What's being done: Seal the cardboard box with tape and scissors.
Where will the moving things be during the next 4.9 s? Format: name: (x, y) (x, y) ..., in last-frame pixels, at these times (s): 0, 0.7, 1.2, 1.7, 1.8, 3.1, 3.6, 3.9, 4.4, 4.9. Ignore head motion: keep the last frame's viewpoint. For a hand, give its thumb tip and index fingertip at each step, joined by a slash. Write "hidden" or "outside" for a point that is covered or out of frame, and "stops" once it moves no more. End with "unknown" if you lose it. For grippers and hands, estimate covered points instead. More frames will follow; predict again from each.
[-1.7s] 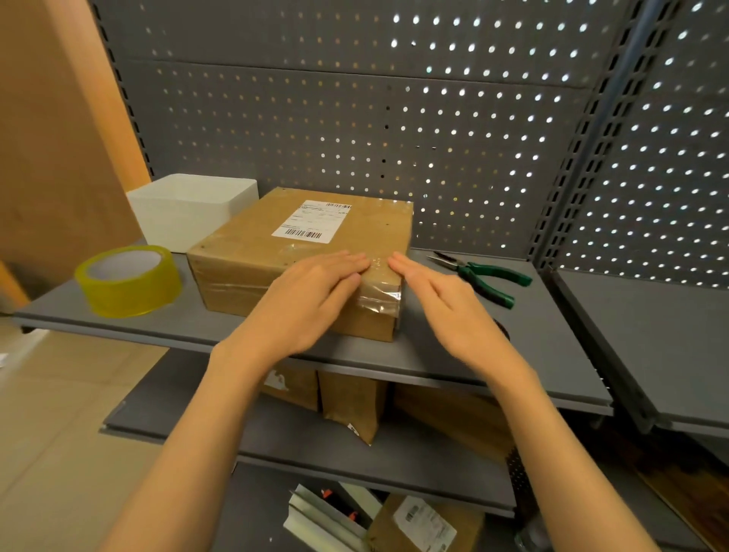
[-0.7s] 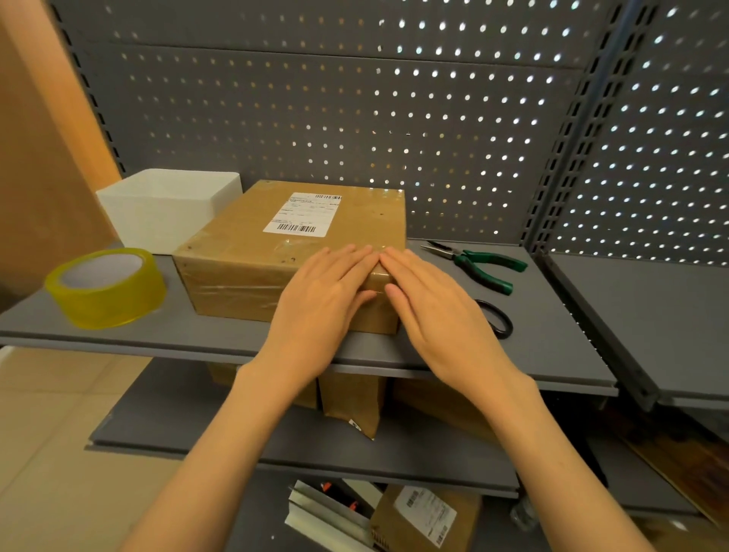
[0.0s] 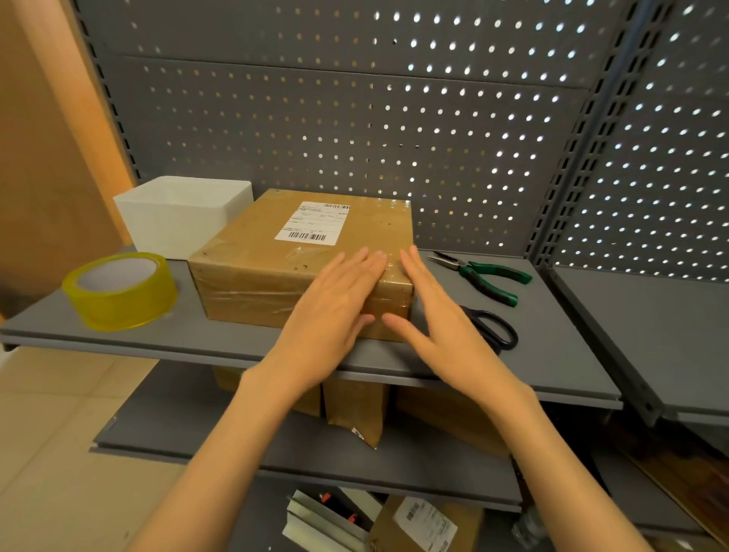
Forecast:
brown cardboard box with shipping label: (305, 255) (311, 246) (330, 161) (334, 77) (327, 96) (284, 254) (282, 240) (257, 256) (231, 267) (231, 267)
yellow packing tape roll: (120, 291) (120, 291) (120, 291) (120, 291) (120, 291) (120, 291) (120, 291) (120, 291) (127, 278) (105, 243)
left hand: (377, 312)/(387, 251) (225, 250)/(203, 245) (227, 204)/(151, 196) (309, 247)/(298, 201) (255, 227)/(280, 202) (208, 244)/(226, 249) (216, 238)/(237, 245) (201, 233)/(225, 266) (157, 304)/(154, 280) (125, 229)/(126, 236)
right hand: (379, 315)/(399, 246) (385, 265)/(384, 271) (397, 276)/(430, 232) (385, 255)/(460, 198) (465, 210)/(523, 198) (388, 269)/(411, 249) (392, 256)/(415, 242) (392, 254)/(411, 244) (341, 254)/(345, 246) (181, 235)/(180, 210)

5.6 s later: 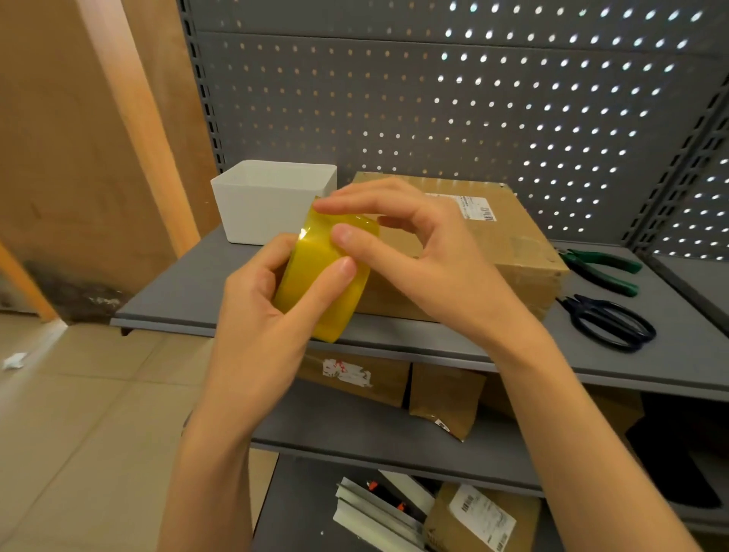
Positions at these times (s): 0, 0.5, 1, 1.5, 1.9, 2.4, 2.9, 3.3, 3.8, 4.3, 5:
yellow packing tape roll: (326, 273) (335, 279) (353, 297) (369, 300) (392, 298) (438, 318) (465, 308) (477, 299) (478, 300) (493, 300) (501, 308)
left hand: (348, 258)/(353, 239) (359, 269)/(362, 241) (378, 273)/(382, 251) (399, 282)/(401, 257) (425, 265)/(426, 261) (463, 261)/(472, 270) (482, 251)/(501, 270) (493, 232)/(510, 261) (493, 242)/(514, 262) (506, 239)/(524, 259) (522, 268)/(532, 265)
right hand: (335, 230)/(314, 202) (332, 242)/(322, 221) (351, 240)/(349, 217) (369, 240)/(363, 235) (407, 208)/(402, 201) (438, 193)/(434, 196) (461, 193)/(457, 195) (455, 190)/(453, 193) (455, 212)/(450, 213) (456, 220)/(447, 212) (465, 226)/(434, 233)

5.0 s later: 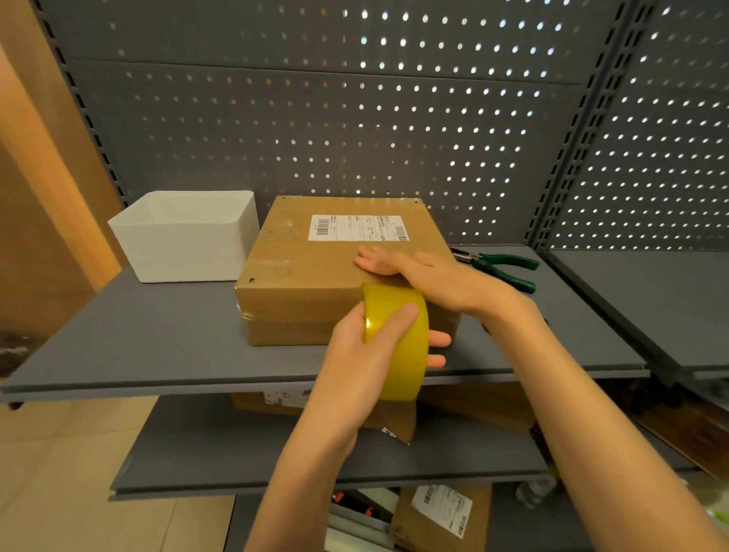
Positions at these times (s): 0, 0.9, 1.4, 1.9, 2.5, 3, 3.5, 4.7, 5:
yellow packing tape roll: (395, 341) (388, 373) (392, 375) (389, 383) (385, 379) stops
black-handled scissors: (531, 321) (531, 321) (531, 321) (531, 321) (502, 321) (514, 306) (550, 341) (508, 359) (510, 360)
left hand: (415, 298)/(425, 292) (405, 328)/(415, 337) (412, 325)/(419, 333) (407, 327)/(380, 334) (398, 312)/(366, 310) (394, 311)/(365, 308) (391, 308)/(362, 308) (388, 308)/(376, 306) (389, 309)/(378, 305)
right hand: (373, 253)/(349, 259) (358, 272)/(356, 241) (359, 270)/(356, 240) (359, 268)/(355, 240) (496, 308)/(503, 295) (510, 303)/(513, 298) (508, 363)/(519, 316) (480, 354)/(479, 355) (476, 353)/(482, 359)

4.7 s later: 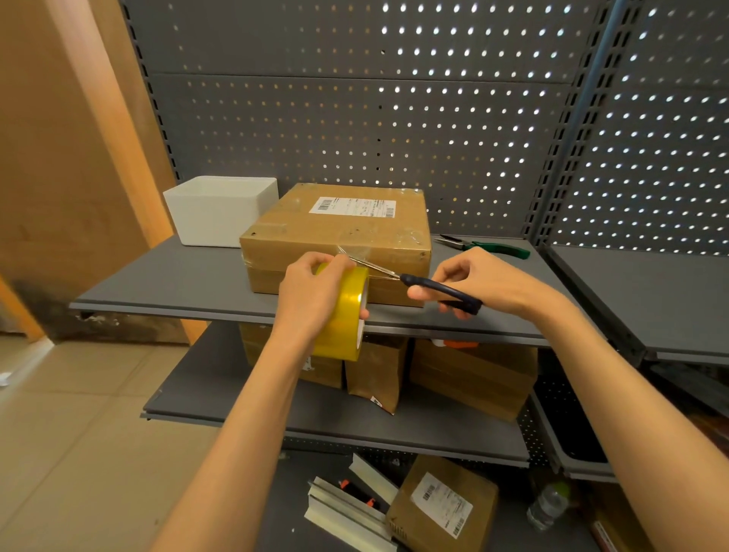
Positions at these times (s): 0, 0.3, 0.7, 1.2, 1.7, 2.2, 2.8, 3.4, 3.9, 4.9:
yellow packing tape roll: (341, 312) (341, 312) (340, 311) (341, 312) (339, 312) (335, 314) (340, 322) (340, 330) (336, 327) (315, 298)
black-handled scissors: (416, 281) (416, 281) (417, 286) (418, 291) (415, 293) (419, 297) (436, 318) (448, 324) (455, 298) (481, 298)
left hand: (349, 255)/(344, 257) (349, 255)/(345, 256) (345, 249)/(343, 258) (344, 250)/(345, 258) (337, 252)/(338, 258) (327, 256)/(335, 261) (337, 266)/(336, 265) (339, 271)/(338, 278) (356, 290)/(330, 284) (333, 284)/(323, 273)
right hand: (411, 290)/(424, 302) (408, 289)/(424, 304) (408, 295)/(426, 308) (409, 299)/(425, 307) (405, 301)/(423, 310) (418, 312)/(425, 312) (425, 328)/(436, 331) (441, 335)/(446, 334) (441, 308)/(448, 306) (485, 301)/(501, 302)

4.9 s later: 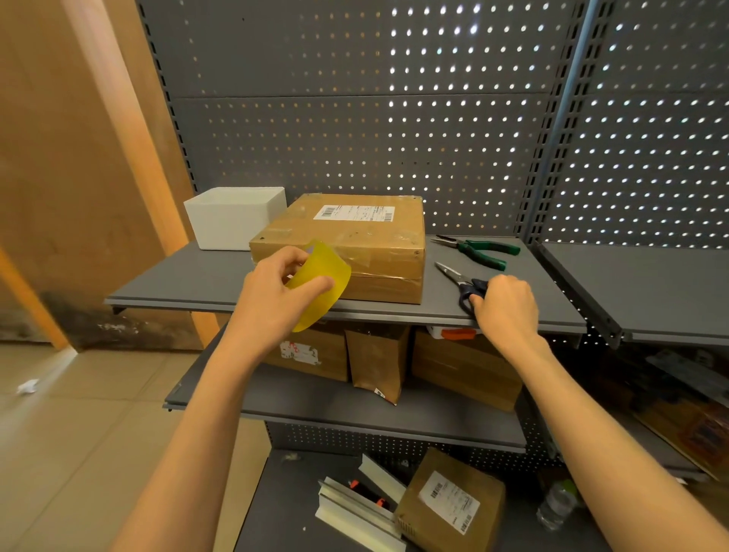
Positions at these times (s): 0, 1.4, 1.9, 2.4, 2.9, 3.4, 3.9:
yellow packing tape roll: (317, 285) (180, 256) (180, 263) stops
left hand: (332, 272)/(324, 263) (189, 268)/(188, 253) (271, 209)/(282, 189) (343, 234)/(357, 218) (355, 236)/(369, 223) (353, 258)/(357, 218) (345, 256)/(350, 223)
right hand: (474, 290)/(489, 292) (303, 212)/(311, 201) (365, 179)/(369, 199) (344, 238)/(352, 220) (355, 240)/(360, 229) (353, 264)/(363, 217) (339, 243)/(348, 223)

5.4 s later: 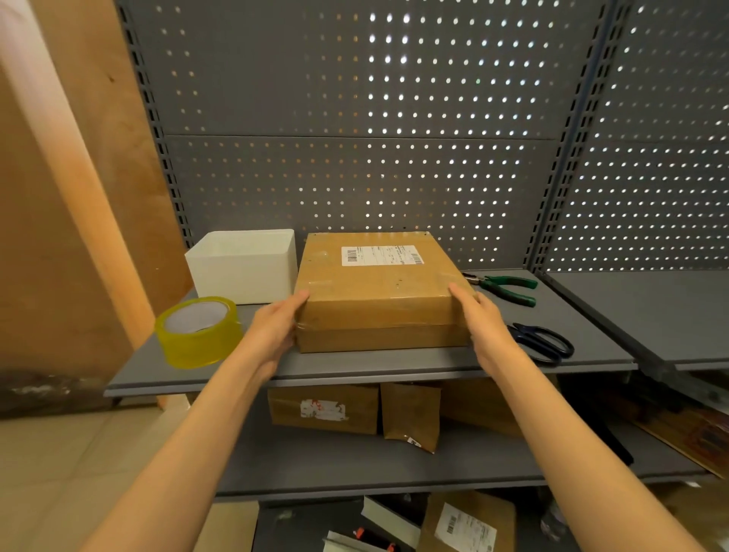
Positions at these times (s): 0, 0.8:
left hand: (311, 288)/(312, 295) (300, 298)/(285, 288)
right hand: (450, 283)/(459, 286) (466, 289)/(480, 287)

